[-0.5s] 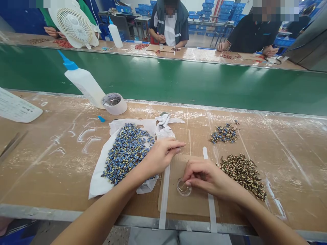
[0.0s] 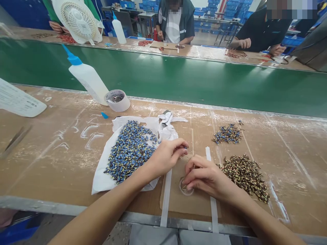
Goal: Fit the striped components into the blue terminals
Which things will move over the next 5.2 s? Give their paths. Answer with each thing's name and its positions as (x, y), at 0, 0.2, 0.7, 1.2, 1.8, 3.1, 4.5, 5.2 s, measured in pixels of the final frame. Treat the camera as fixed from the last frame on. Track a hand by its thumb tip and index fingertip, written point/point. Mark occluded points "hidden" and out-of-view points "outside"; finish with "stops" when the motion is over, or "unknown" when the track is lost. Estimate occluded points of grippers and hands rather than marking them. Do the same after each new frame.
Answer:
thin wooden toothpick: (186, 184) (191, 177) (202, 160) (200, 154) (199, 157) (188, 184) stops
blue terminal with yellow stripe: (187, 150) (189, 154) (193, 162) (193, 160) (192, 161) (189, 159) (191, 153) (193, 154)
left hand: (185, 151)/(190, 151) (186, 154)/(190, 156) (195, 163)/(195, 162) (195, 165)/(194, 164) (194, 165)/(194, 165) (191, 161)/(193, 161) (190, 156)/(192, 156) (191, 156)/(193, 158)
right hand: (187, 187)/(184, 188) (184, 190)/(183, 191) (207, 156)/(204, 157) (205, 153)/(203, 153) (201, 157)/(199, 156) (194, 188)/(190, 188) (202, 154)/(200, 154) (196, 155)/(196, 154)

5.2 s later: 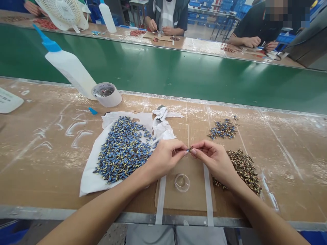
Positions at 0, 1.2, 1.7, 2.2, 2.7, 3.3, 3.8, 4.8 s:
blue terminal with yellow stripe: (188, 150) (185, 154) (187, 150) (186, 152) (186, 154) (211, 133) hidden hidden
black and gold striped component: (191, 149) (188, 153) (190, 149) (188, 151) (188, 154) (213, 131) hidden hidden
left hand: (186, 152)/(188, 155) (182, 154)/(183, 158) (185, 152)/(185, 157) (183, 154)/(182, 161) (181, 156)/(182, 161) (154, 138)/(152, 141) (145, 141)/(143, 144) (159, 139)/(163, 139)
right hand: (192, 151)/(192, 151) (189, 155)/(191, 158) (191, 151)/(191, 150) (189, 154)/(191, 159) (189, 154)/(191, 160) (214, 134)/(213, 137) (226, 128)/(224, 127) (202, 147)/(198, 148)

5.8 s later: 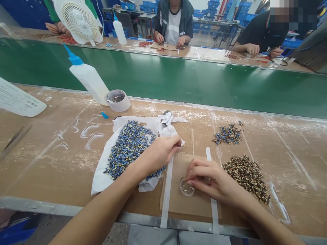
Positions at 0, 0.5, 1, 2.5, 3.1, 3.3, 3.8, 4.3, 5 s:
thin wooden toothpick: (186, 183) (187, 184) (197, 172) (199, 158) (199, 160) (203, 165) (187, 183) stops
blue terminal with yellow stripe: hidden (186, 155) (191, 161) (192, 163) (192, 163) (191, 162) (189, 161) stops
left hand: (178, 147)/(180, 148) (185, 156)/(188, 158) (191, 164)/(192, 164) (193, 167)/(193, 166) (192, 167)/(192, 167) (190, 165)/(190, 166) (190, 162)/(190, 163) (191, 161)/(189, 162) (190, 160)/(189, 160)
right hand: (190, 183)/(189, 187) (191, 181)/(190, 187) (202, 165)/(200, 168) (203, 159)/(202, 158) (204, 162)/(202, 162) (207, 166)/(205, 165) (205, 175)/(195, 170) (222, 167)/(219, 169) (219, 163)/(220, 167)

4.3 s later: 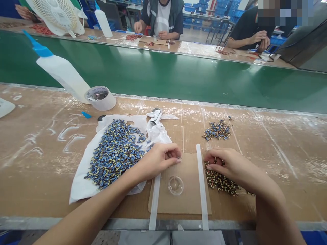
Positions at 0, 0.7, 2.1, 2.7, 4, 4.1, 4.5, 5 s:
black and gold striped component: hidden (202, 160) (186, 152) (185, 153) (186, 154) (185, 152) (185, 153) (183, 157)
left hand: (180, 161)/(178, 162) (179, 160)/(178, 160) (183, 156)/(184, 156) (179, 154)/(179, 158) (180, 157)/(181, 157) (179, 156)/(183, 153) (178, 155)/(181, 158) (176, 159)/(181, 163)
right hand: (211, 165)/(209, 167) (209, 161)/(209, 164) (187, 155)/(190, 157) (186, 157)/(189, 160) (185, 159)/(188, 162) (186, 157)/(189, 159) (185, 156)/(186, 156) (183, 158)/(187, 163)

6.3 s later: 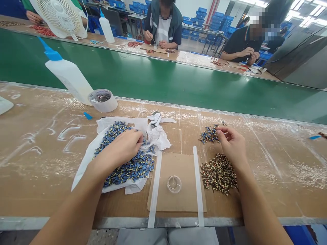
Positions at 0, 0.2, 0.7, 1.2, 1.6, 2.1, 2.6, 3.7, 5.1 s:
thin wooden toothpick: (174, 182) (174, 182) (174, 182) (174, 182) (174, 181) (174, 182) (174, 184) (186, 154) (185, 157)
blue terminal with yellow stripe: hidden hidden hidden (170, 154) (175, 157) (176, 159) (177, 158) (179, 158) (179, 160)
left hand: (139, 143)/(138, 147) (137, 139)/(137, 141) (157, 143)/(160, 145) (169, 155)/(171, 157) (174, 157)/(176, 160) (177, 162)/(177, 162) (177, 161)/(180, 161) (181, 164)/(180, 163) (180, 165)/(180, 166)
right hand: (218, 131)/(216, 131) (216, 133)/(214, 133) (212, 136)/(210, 135) (189, 158)/(188, 162) (176, 178)/(174, 178) (175, 179)/(173, 181) (174, 179)/(173, 181) (191, 154)/(191, 152) (187, 160)/(186, 161)

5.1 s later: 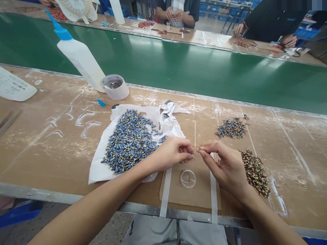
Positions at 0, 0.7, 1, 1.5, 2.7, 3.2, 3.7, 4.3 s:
thin wooden toothpick: (200, 150) (185, 173) stops
blue terminal with yellow stripe: (193, 153) (191, 150) (190, 150) (191, 150) (189, 148) (191, 147) (193, 146) (193, 149)
black and gold striped component: hidden hidden hidden hidden (218, 147) (212, 145) (197, 144) (197, 147)
left hand: (194, 158)/(193, 159) (192, 153)/(191, 153) (192, 152)/(191, 153) (192, 152)/(191, 152) (190, 150)/(190, 151) (192, 151)/(191, 150) (190, 150)/(193, 151) (193, 146)/(188, 151)
right hand: (202, 153)/(202, 155) (224, 151)/(219, 151) (241, 152)/(237, 152) (225, 140)/(225, 143) (221, 146)/(222, 150) (214, 147)/(214, 148) (199, 149)/(199, 148) (197, 150)/(198, 152)

